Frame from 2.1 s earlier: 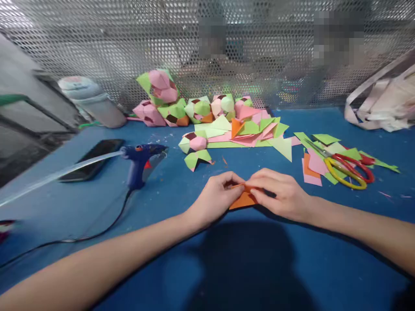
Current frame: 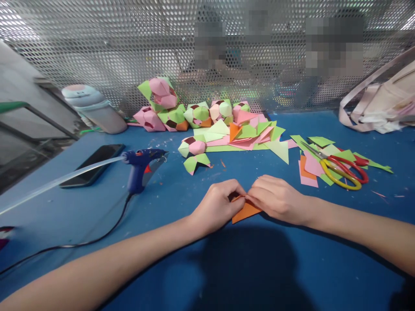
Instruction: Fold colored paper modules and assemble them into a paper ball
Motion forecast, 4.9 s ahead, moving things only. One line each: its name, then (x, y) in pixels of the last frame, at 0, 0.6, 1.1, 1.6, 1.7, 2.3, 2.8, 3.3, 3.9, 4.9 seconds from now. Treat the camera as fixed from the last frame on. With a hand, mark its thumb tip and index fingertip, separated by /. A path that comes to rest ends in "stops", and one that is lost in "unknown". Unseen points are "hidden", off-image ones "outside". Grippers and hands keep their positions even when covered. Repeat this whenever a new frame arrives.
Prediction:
orange folded paper: (246, 211) (249, 209) (244, 208) (244, 196) (244, 196) (244, 195) (245, 197) (246, 201) (247, 198) (249, 200)
left hand: (243, 197)/(247, 200) (245, 199)/(254, 197) (240, 196)/(243, 198) (243, 187)/(236, 187) (244, 187)/(240, 185) (242, 189)/(234, 191) (241, 188)/(235, 193) (244, 189)/(237, 194) (244, 188)/(238, 195) (245, 193)/(243, 192)
right hand: (252, 197)/(254, 203) (255, 199)/(255, 202) (252, 196)/(247, 197) (250, 187)/(252, 187) (251, 187)/(252, 189) (246, 189)/(251, 185) (251, 185)/(248, 188) (249, 186)/(252, 191) (254, 170)/(247, 188) (249, 186)/(244, 191)

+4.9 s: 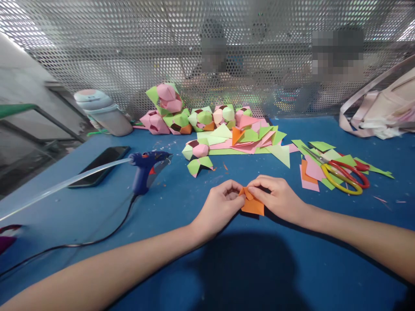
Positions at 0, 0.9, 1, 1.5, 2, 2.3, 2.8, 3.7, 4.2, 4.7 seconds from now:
orange folded paper: (252, 203) (252, 203) (252, 203) (251, 206) (251, 208) (254, 207) (254, 201) (249, 188) (247, 196) (249, 195)
left hand: (247, 196)/(245, 195) (249, 192)/(248, 193) (249, 192)/(247, 196) (248, 191)/(249, 194) (245, 192)/(247, 197) (247, 194)/(246, 197) (244, 191)/(245, 196) (247, 190)/(238, 185) (250, 192)/(244, 194) (250, 190)/(246, 193)
right hand: (252, 189)/(246, 194) (253, 191)/(251, 195) (252, 191)/(250, 196) (254, 192)/(253, 199) (254, 194)/(252, 200) (254, 195)/(250, 197) (256, 192)/(251, 193) (258, 186)/(250, 173) (254, 188)/(257, 190) (262, 177)/(254, 188)

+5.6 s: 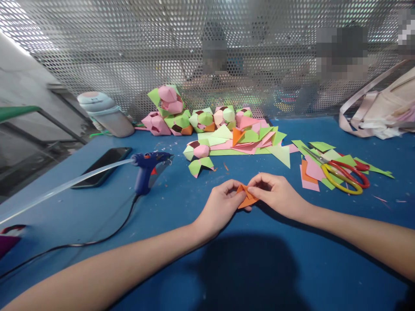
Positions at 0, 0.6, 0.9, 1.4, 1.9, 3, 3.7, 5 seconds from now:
left hand: (250, 191)/(249, 192) (250, 194)/(251, 192) (248, 187)/(251, 189) (244, 184)/(246, 189) (246, 188)/(248, 191) (249, 191)/(246, 193) (241, 183)/(249, 184) (244, 187)/(245, 191)

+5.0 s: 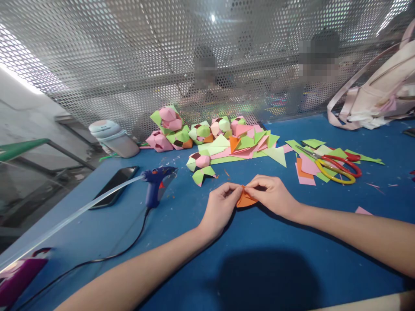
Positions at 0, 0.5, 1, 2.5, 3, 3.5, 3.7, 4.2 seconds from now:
orange folded paper: (246, 200) (247, 202) (245, 200) (244, 195) (240, 188) (240, 190) (241, 194) (240, 194)
left hand: (244, 188)/(245, 192) (244, 190)/(246, 190) (240, 187)/(242, 191) (240, 186)/(245, 186) (237, 183)/(237, 185) (239, 187)/(236, 189) (240, 191)/(238, 190) (238, 193)/(236, 190)
right hand: (248, 188)/(245, 194) (248, 190)/(247, 196) (248, 188)/(242, 187) (250, 186)/(248, 191) (244, 184)/(243, 183) (245, 189)/(249, 192) stops

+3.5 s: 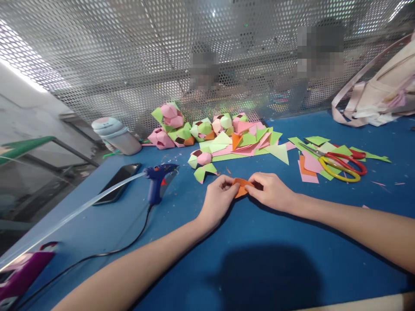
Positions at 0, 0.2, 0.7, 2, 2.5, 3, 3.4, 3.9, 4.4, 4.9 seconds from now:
orange folded paper: (242, 187) (243, 191) (242, 191) (241, 192) (227, 172) (226, 166) stops
left hand: (241, 184)/(238, 186) (242, 188)/(239, 187) (239, 190)/(238, 187) (241, 192)/(242, 190) (229, 175)/(231, 167) (223, 174)/(227, 162) (232, 181)/(239, 173) (236, 186)/(243, 180) (237, 187)/(245, 183) (235, 177)/(236, 170)
right hand: (247, 186)/(251, 190) (249, 187)/(252, 192) (248, 186)/(250, 193) (248, 190)/(255, 197) (249, 184)/(250, 190) (274, 145)/(279, 142) (274, 143)/(278, 144) (252, 143)/(251, 145) unknown

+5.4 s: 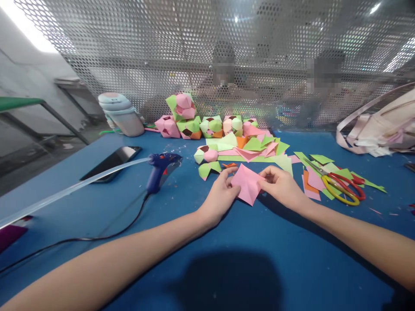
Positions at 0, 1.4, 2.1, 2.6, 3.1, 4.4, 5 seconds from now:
pink paper square: (247, 184) (253, 193) (250, 195) (250, 195) (250, 195) (249, 194) (256, 199)
left hand: (241, 189)/(241, 169) (238, 185)/(242, 184) (233, 185)/(241, 188) (232, 185)/(241, 188) (233, 185)/(241, 189) (234, 185)/(241, 189) (252, 203)/(258, 201)
right hand: (258, 182)/(260, 180) (259, 185)/(255, 186) (261, 192)/(253, 196) (260, 196)/(253, 197) (259, 196)/(255, 200) (259, 202)/(257, 202) (260, 205)/(260, 206)

